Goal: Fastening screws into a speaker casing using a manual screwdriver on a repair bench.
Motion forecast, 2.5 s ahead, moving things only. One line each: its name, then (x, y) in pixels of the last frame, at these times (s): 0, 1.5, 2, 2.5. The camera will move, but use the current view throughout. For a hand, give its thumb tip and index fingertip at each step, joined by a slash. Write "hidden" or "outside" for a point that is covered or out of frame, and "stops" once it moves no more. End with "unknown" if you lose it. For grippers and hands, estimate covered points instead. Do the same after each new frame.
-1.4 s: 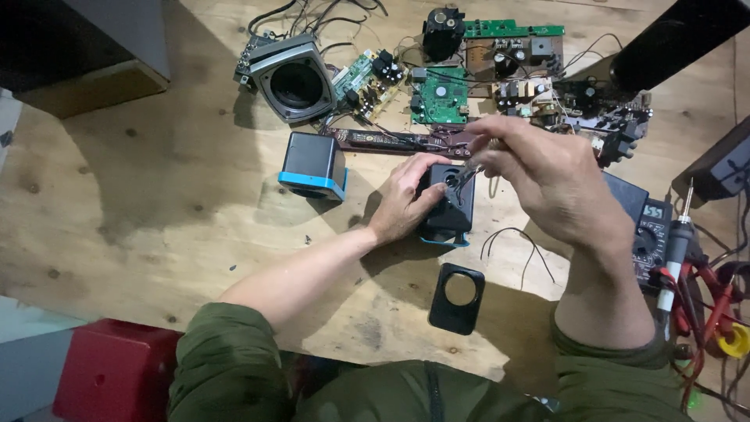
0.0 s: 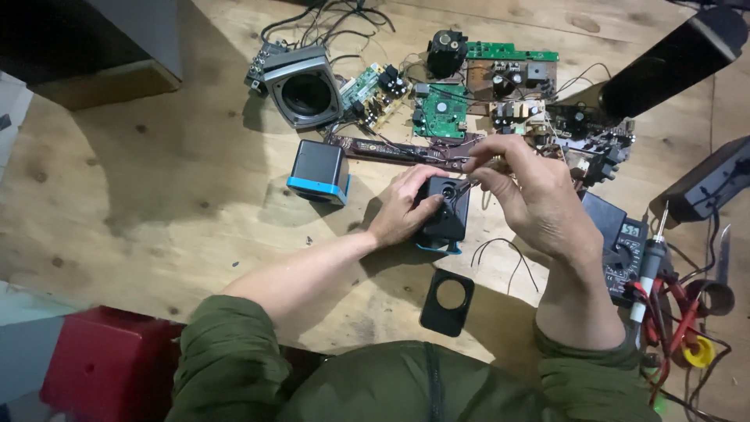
right hand: (476, 173)/(474, 155) (456, 171)/(451, 152) (461, 174)/(454, 151) (459, 177)/(453, 153)

